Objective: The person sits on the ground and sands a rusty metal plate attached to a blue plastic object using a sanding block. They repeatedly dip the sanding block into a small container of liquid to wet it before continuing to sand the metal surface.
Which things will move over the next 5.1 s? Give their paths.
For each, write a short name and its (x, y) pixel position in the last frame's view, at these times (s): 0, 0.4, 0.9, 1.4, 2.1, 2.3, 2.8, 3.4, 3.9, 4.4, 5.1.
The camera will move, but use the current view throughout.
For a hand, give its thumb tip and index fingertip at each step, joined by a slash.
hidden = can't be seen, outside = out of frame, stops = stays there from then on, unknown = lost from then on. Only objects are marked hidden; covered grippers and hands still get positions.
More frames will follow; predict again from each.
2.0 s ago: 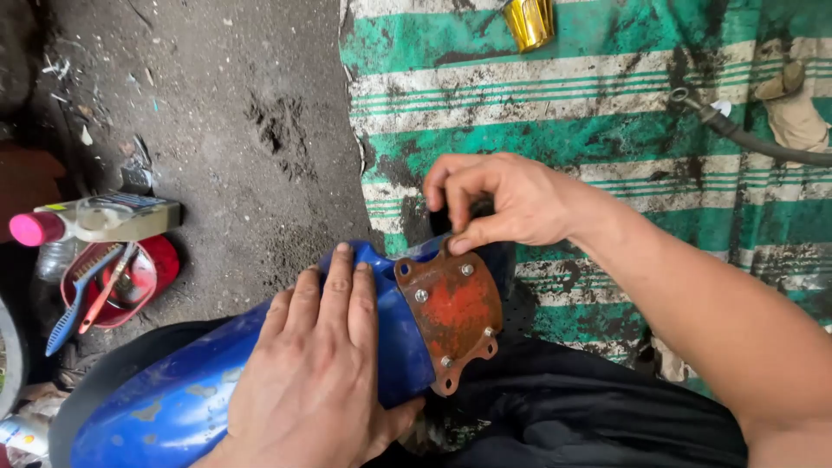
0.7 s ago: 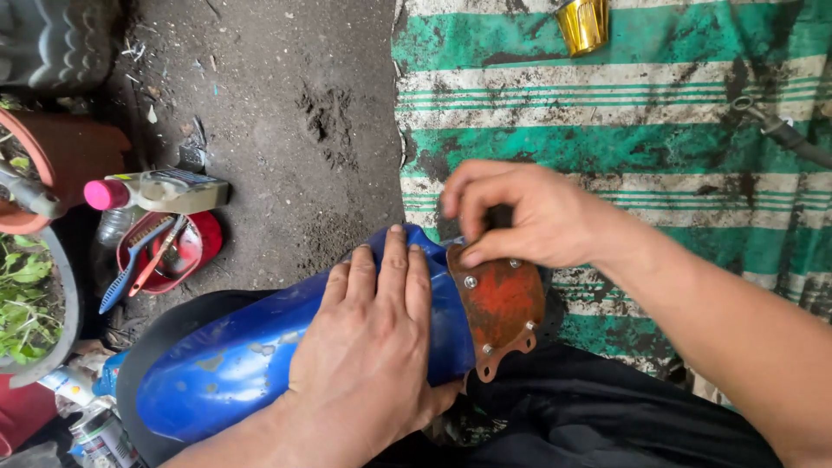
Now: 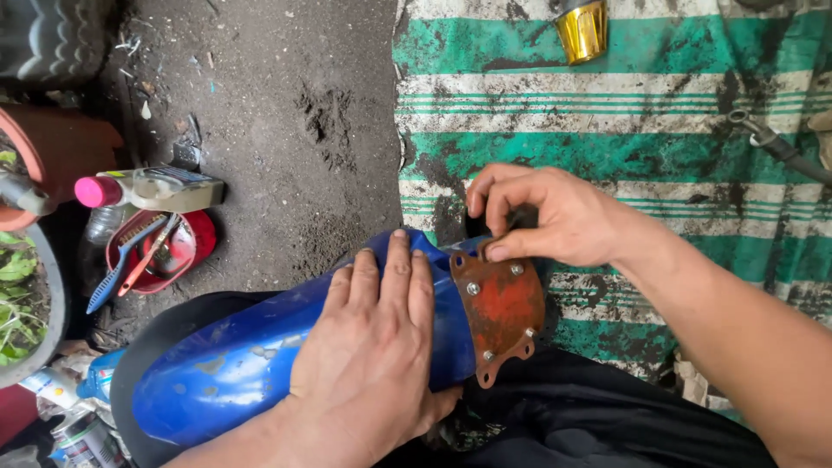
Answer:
small worn sandpaper scrap: (485, 247) (470, 250) (441, 268) (464, 256) (491, 245) (479, 256) (473, 267) (476, 265) (463, 267) (460, 268) (486, 259)
right hand: (494, 259)/(506, 242) (478, 265)/(490, 249) (447, 281)/(464, 260) (469, 272)/(488, 254) (490, 264)/(510, 248) (484, 271)/(501, 252) (480, 285)/(494, 265) (481, 286)/(499, 264) (468, 283)/(485, 263) (467, 285)/(483, 262) (491, 276)/(500, 256)

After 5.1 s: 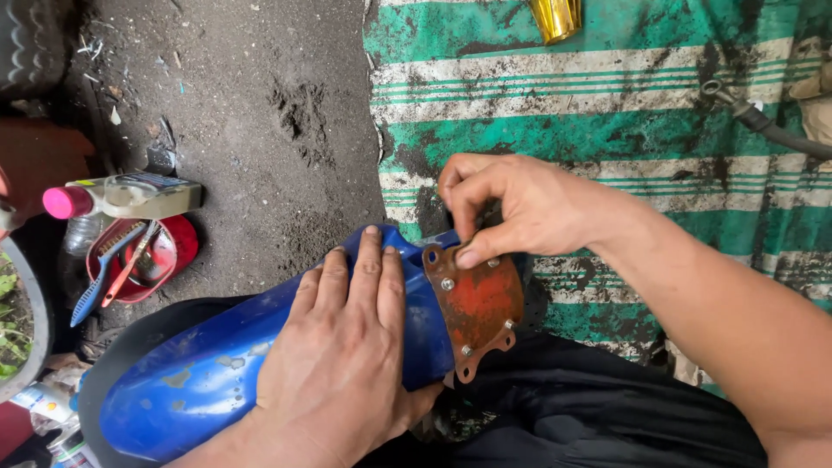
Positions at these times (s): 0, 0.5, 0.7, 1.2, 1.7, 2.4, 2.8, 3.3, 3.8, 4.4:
blue fender with rusty metal plate: (318, 343) (317, 344) (323, 340) (324, 338) (321, 329) (295, 336) (301, 327) (311, 345) stops
small worn sandpaper scrap: (462, 251) (487, 237) (446, 259) (479, 241) (539, 185) hidden hidden (464, 244) (478, 234) (497, 233)
left hand: (436, 377)/(381, 248) (435, 380)/(384, 250) (438, 380)/(389, 249) (441, 380)/(389, 248) (425, 384)/(384, 233) (389, 361)/(340, 226) (385, 365)/(357, 237) (438, 376)/(376, 244) (449, 378)/(385, 247) (445, 380)/(390, 250)
right hand: (468, 268)/(476, 247) (494, 252)/(504, 233) (456, 273)/(468, 254) (484, 257)/(499, 240) (555, 195)/(563, 180) (491, 178)/(492, 180) (503, 193)/(490, 197) (480, 259)/(478, 244) (487, 245)/(494, 229) (507, 249)/(513, 226)

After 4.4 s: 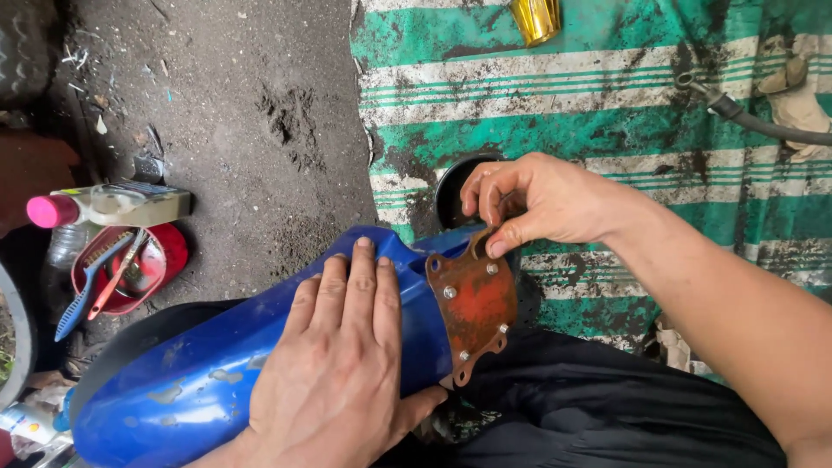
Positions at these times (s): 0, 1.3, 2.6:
blue fender with rusty metal plate: (306, 354) (301, 352) (405, 349)
small worn sandpaper scrap: (486, 241) (488, 213) hidden
left hand: (437, 389)/(379, 260) (440, 380)/(372, 254) (450, 360)/(367, 306)
right hand: (496, 256)/(502, 234) (501, 209)/(480, 213) (564, 176)/(549, 155)

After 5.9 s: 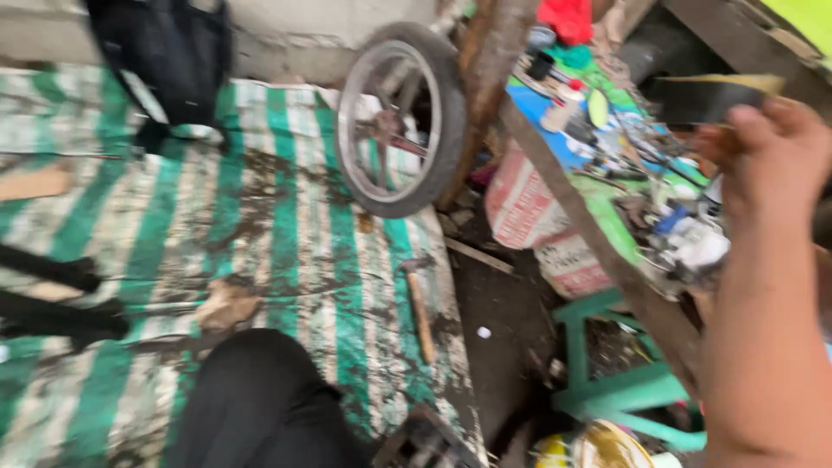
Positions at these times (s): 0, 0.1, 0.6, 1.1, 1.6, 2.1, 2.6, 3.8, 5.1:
blue fender with rusty metal plate: hidden hidden (153, 352) (242, 281) (256, 270) (204, 288) (186, 288) (179, 291) (185, 286)
tan and black sandpaper sheet: (715, 99) (570, 107) (422, 200) (399, 262) (365, 255) (311, 244) (320, 285) (310, 269) (289, 254)
left hand: (84, 450)/(73, 405) (42, 462)/(32, 419) (214, 319)/(176, 306) (299, 310)/(289, 230) (295, 324)/(299, 241) (288, 319)/(257, 245) (279, 328)/(247, 251) (264, 324)/(252, 263) (272, 320)/(254, 256)
right hand: (713, 141)/(708, 135) (610, 115)/(607, 105) (454, 209)/(439, 176) (398, 257)/(402, 256) (390, 288)/(398, 293) (313, 253)/(324, 245) (324, 300)/(319, 280) (309, 282)/(310, 262) (279, 265)/(291, 253)

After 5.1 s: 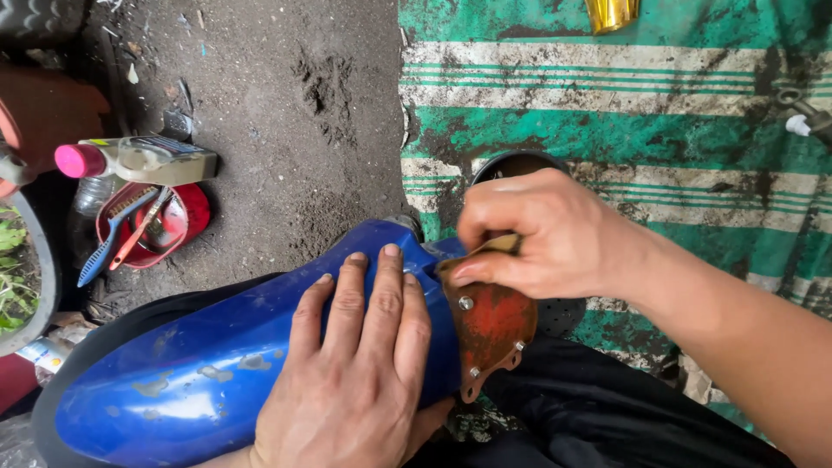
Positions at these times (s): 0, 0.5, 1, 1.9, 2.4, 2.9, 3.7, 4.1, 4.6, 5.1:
tan and black sandpaper sheet: (481, 255) (480, 253) (492, 245) (513, 239) (481, 252) (466, 251) (589, 179) (498, 185) (516, 179) (503, 255)
left hand: (448, 392)/(413, 274) (449, 391)/(411, 271) (452, 393)/(417, 274) (453, 390)/(414, 274) (451, 385)/(417, 276) (454, 387)/(417, 271) (448, 394)/(407, 271) (421, 381)/(392, 264) (425, 389)/(385, 264) (446, 386)/(421, 265)
right hand: (461, 280)/(485, 257) (459, 280)/(483, 260) (471, 279)/(505, 264) (495, 270)/(532, 260) (458, 284)/(513, 265) (444, 291)/(465, 235) (586, 184)/(573, 171) (512, 190)/(507, 180) (532, 184)/(525, 170) (482, 259)/(472, 250)

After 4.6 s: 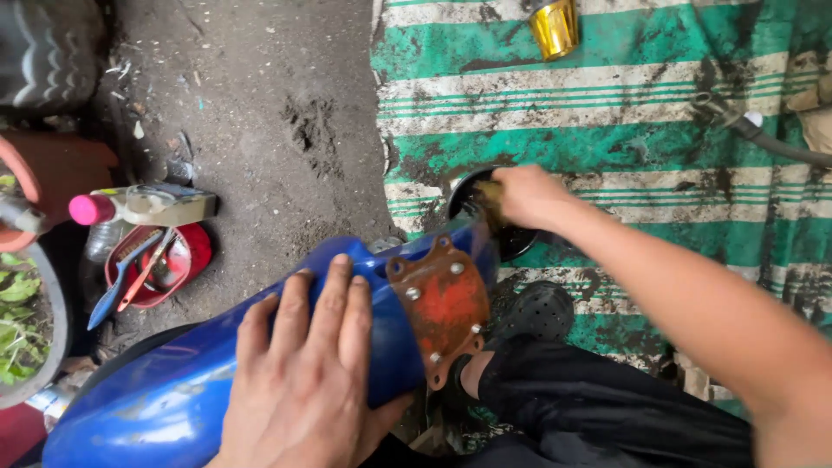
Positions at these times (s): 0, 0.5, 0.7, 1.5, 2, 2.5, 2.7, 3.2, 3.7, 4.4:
blue fender with rusty metal plate: (276, 364) (289, 359) (287, 355) (285, 368) (288, 357) (293, 356) (278, 365) (302, 271) (301, 318) (322, 343)
tan and black sandpaper sheet: (489, 195) (458, 261) (467, 264) (525, 253) (512, 307) (501, 326) (476, 270) (504, 170) (515, 221) (501, 325)
left hand: (402, 397)/(354, 277) (421, 391)/(385, 275) (421, 394)/(384, 273) (423, 383)/(379, 264) (433, 386)/(383, 265) (414, 389)/(365, 263) (409, 378)/(349, 261) (423, 273)/(362, 193) (412, 323)/(363, 232) (443, 398)/(355, 274)
right hand: (504, 199)/(497, 187) (440, 265)/(431, 258) (472, 254)/(447, 245) (524, 243)/(516, 228) (503, 284)/(500, 281) (491, 301)/(496, 307) (466, 238)/(494, 255) (497, 155)/(489, 147) (521, 217)/(531, 201) (490, 310)/(481, 304)

